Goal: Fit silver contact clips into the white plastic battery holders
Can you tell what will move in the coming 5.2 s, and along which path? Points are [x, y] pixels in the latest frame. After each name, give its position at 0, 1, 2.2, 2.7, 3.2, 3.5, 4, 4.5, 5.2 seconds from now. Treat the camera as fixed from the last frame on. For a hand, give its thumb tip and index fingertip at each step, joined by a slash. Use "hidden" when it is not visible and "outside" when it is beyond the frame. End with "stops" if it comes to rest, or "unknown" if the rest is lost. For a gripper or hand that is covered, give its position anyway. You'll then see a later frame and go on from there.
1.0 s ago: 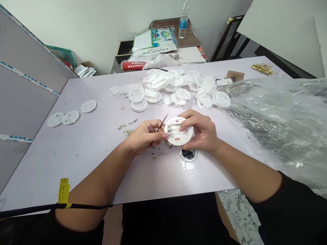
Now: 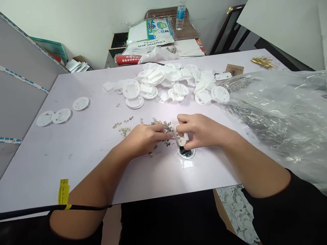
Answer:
round white plastic battery holder: [181, 137] [181, 137] [179, 122] [170, 126] [174, 133] [174, 133] [173, 133] [131, 125] [79, 115]
thin dark metal tool: [171, 137] [172, 138] [162, 126] [156, 118] [162, 122] [160, 120] [154, 121] [108, 95] [154, 129]
left hand: [157, 136]/[172, 138] [154, 138]/[172, 138] [167, 132]/[171, 126] [166, 126]/[162, 127] [171, 128]/[167, 131] [169, 127]/[164, 130] [170, 133]/[162, 132] [122, 103]/[115, 104] [159, 133]/[158, 131]
right hand: [187, 140]/[188, 137] [185, 142]/[187, 137] [180, 130]/[182, 126] [171, 124]/[172, 129] [171, 131]/[175, 132] [170, 132]/[173, 130] [171, 137]/[173, 131] [186, 106]/[188, 100] [197, 103]/[203, 93]

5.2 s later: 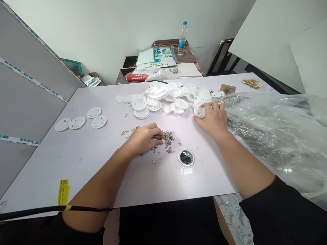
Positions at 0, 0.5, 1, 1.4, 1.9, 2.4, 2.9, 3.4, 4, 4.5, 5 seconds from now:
round white plastic battery holder: [200, 112] [197, 117] [191, 121] [192, 120] [176, 129] [174, 130] [174, 127] [170, 130] [167, 133] [171, 136] [182, 139]
thin dark metal tool: [158, 137] [158, 138] [160, 140] [158, 139] [157, 126] [155, 128] [154, 125] [157, 127] [158, 128] [161, 131] [171, 137]
left hand: [162, 141]/[161, 139] [161, 142]/[158, 142] [161, 142]/[156, 143] [164, 142]/[160, 141] [162, 131]/[164, 132] [164, 128]/[160, 127] [163, 127]/[163, 126] [163, 127]/[159, 129] [163, 128]/[160, 129] [167, 131]/[164, 132] [163, 137]/[167, 138]
right hand: [197, 116]/[202, 108] [191, 119]/[196, 113] [186, 127]/[187, 118] [188, 122]/[186, 117] [173, 129]/[172, 123] [172, 129]/[177, 126] [174, 126]/[174, 121] [170, 131]/[167, 125] [168, 136]/[163, 129] [165, 144]/[166, 120] [180, 149]/[175, 134]

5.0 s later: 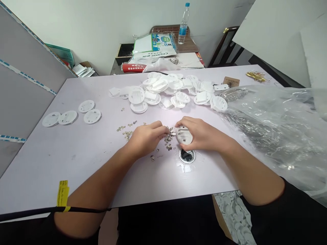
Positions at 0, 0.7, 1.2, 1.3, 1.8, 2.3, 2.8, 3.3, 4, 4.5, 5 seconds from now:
round white plastic battery holder: [184, 136] [182, 142] [182, 143] [182, 143] [182, 132] [178, 134] [177, 137] [177, 134] [185, 120] [184, 122] [184, 123]
thin dark metal tool: [171, 133] [173, 135] [174, 136] [174, 136] [166, 130] [164, 130] [160, 143] [164, 146] [166, 141] [169, 143] [170, 146]
left hand: [163, 133]/[167, 134] [160, 138]/[169, 140] [164, 141]/[168, 144] [164, 141]/[169, 143] [170, 134]/[173, 129] [173, 138]/[169, 135] [174, 144]/[171, 140] [169, 135]/[166, 137] [163, 143]/[166, 145] stops
right hand: [180, 145]/[175, 130] [181, 150]/[177, 139] [179, 150]/[178, 141] [179, 151]/[178, 140] [175, 140]/[176, 127] [187, 126]/[175, 133] [183, 126]/[173, 137] [181, 124]/[169, 134] [179, 124]/[182, 114] [178, 125]/[179, 115] [176, 129]/[181, 115]

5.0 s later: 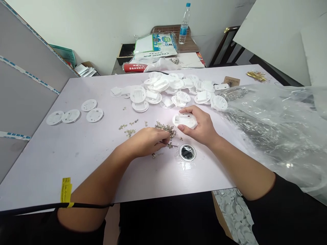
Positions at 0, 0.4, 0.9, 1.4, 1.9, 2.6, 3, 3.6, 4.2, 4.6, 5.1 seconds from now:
round white plastic battery holder: [184, 121] [179, 129] [180, 128] [179, 129] [180, 130] [184, 137] [186, 137] [185, 139] [186, 140] [183, 140] [183, 139]
thin dark metal tool: [170, 144] [160, 121] [164, 124] [164, 126] [165, 127] [164, 125] [164, 126] [166, 126] [167, 130] [174, 141] [175, 140]
left hand: [163, 142]/[165, 145] [169, 126]/[166, 125] [171, 128]/[169, 127] [172, 129]/[171, 128] [171, 130]/[169, 130] [175, 140]/[170, 136] [173, 142]/[170, 138] [175, 145]/[169, 139] [165, 132]/[172, 131] [165, 141]/[177, 142] [166, 140]/[176, 141]
right hand: [177, 127]/[181, 114] [169, 140]/[175, 122] [170, 137]/[175, 121] [170, 137]/[175, 123] [171, 138]/[176, 123] [172, 152]/[179, 129] [173, 156]/[181, 131] [172, 156]/[180, 133] [179, 148]/[182, 138] stops

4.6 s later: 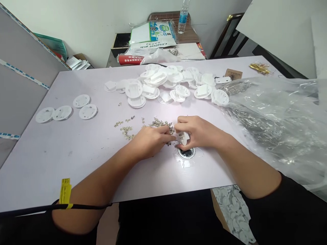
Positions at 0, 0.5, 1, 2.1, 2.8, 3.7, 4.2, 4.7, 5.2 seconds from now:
round white plastic battery holder: [182, 137] [182, 136] [182, 136] [181, 135] [176, 123] [111, 105] [91, 99] stops
round white plastic battery holder: [182, 91] [182, 91] [182, 91] [182, 91] [182, 91] [182, 91] [181, 95] [185, 104] [184, 105]
round white plastic battery holder: [177, 97] [177, 97] [177, 97] [177, 97] [177, 97] [177, 97] [172, 101] [171, 105] [171, 105]
thin dark metal tool: [173, 138] [173, 137] [173, 137] [175, 134] [160, 120] [112, 96] [136, 110] [155, 119] [148, 108]
left hand: [163, 138]/[175, 139] [164, 137]/[175, 138] [164, 137]/[174, 138] [168, 138]/[172, 139] [170, 126]/[167, 130] [121, 96]/[117, 100] [139, 112]/[141, 109] [154, 123]/[153, 125] [156, 112]/[153, 116]
right hand: [178, 144]/[183, 137] [179, 143]/[183, 136] [179, 143]/[183, 136] [178, 142]/[183, 134] [178, 119]/[175, 129] [189, 105]/[188, 103] [183, 110]/[181, 110] [186, 113]/[186, 109] [187, 109]/[185, 106]

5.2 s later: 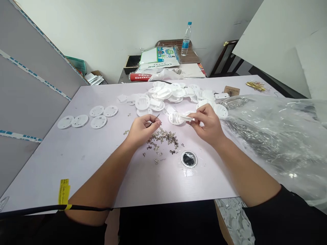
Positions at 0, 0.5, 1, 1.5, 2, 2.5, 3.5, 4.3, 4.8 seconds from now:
round white plastic battery holder: [186, 118] [176, 125] [177, 126] [176, 121] [182, 125] [177, 130] [174, 129] [172, 132] [176, 134]
thin dark metal tool: [155, 118] [157, 120] [158, 120] [160, 121] [164, 124] [159, 123] [160, 125] [162, 125] [165, 125]
left hand: [161, 123]/[158, 126] [165, 122]/[163, 128] [166, 123]/[162, 127] [169, 124]/[165, 129] [170, 126]/[167, 130] [167, 124]/[163, 128] [166, 126]/[163, 128] [166, 125]/[163, 126] [172, 130]/[169, 129]
right hand: [189, 121]/[187, 118] [186, 129]/[177, 126] [179, 126]/[179, 117] [180, 124]/[186, 115] [175, 129]/[176, 126] [174, 131]/[173, 124] [173, 134]/[170, 124] [173, 136]/[168, 125] [168, 147]/[172, 120]

